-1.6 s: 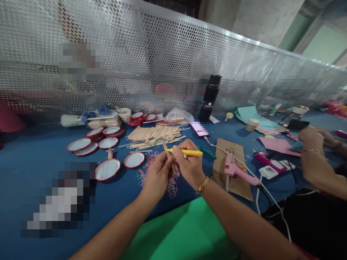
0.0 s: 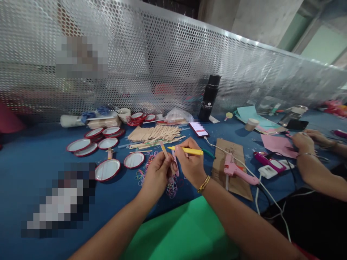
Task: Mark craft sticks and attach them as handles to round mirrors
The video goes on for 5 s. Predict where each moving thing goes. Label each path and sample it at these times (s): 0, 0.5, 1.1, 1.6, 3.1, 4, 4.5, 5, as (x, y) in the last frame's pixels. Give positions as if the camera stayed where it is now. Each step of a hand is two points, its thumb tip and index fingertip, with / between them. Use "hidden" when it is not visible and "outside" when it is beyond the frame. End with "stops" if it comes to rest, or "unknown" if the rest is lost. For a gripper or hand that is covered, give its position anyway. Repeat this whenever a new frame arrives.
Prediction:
right hand: (177, 146)/(179, 153) (175, 146)/(179, 154) (175, 146)/(179, 155) (176, 146)/(180, 156) (175, 146)/(179, 156) (175, 146)/(174, 148) (175, 148)/(177, 150) (177, 148)/(180, 153)

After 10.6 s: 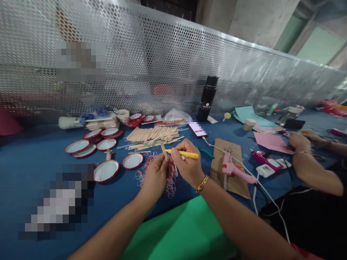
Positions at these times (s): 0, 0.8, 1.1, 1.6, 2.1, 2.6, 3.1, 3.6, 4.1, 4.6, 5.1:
right hand: (174, 148)/(177, 155) (174, 148)/(177, 155) (174, 148)/(177, 155) (175, 148)/(178, 154) (174, 146)/(173, 145) (172, 148)/(176, 153) stops

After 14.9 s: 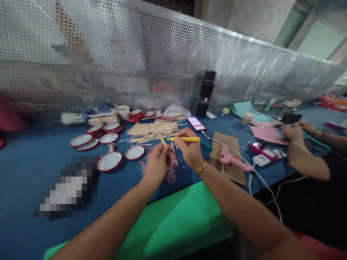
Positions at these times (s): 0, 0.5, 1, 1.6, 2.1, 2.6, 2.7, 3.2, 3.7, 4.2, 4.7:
yellow marker: (184, 139) (184, 140) (184, 141) (185, 140) (179, 145) (178, 146) (178, 146) (178, 145) (178, 145) (179, 144) (177, 146)
wooden craft stick: (165, 145) (166, 146) (168, 146) (169, 149) (164, 153) stops
left hand: (173, 143)/(173, 151) (173, 144)/(174, 151) (176, 145)/(176, 154) (176, 145)/(175, 154) (172, 152)/(171, 162) (172, 153)/(170, 162) stops
right hand: (175, 137)/(177, 140) (176, 139)/(178, 141) (176, 139)/(177, 142) (177, 136)/(180, 143) (171, 142)/(173, 146) (170, 143)/(174, 149) stops

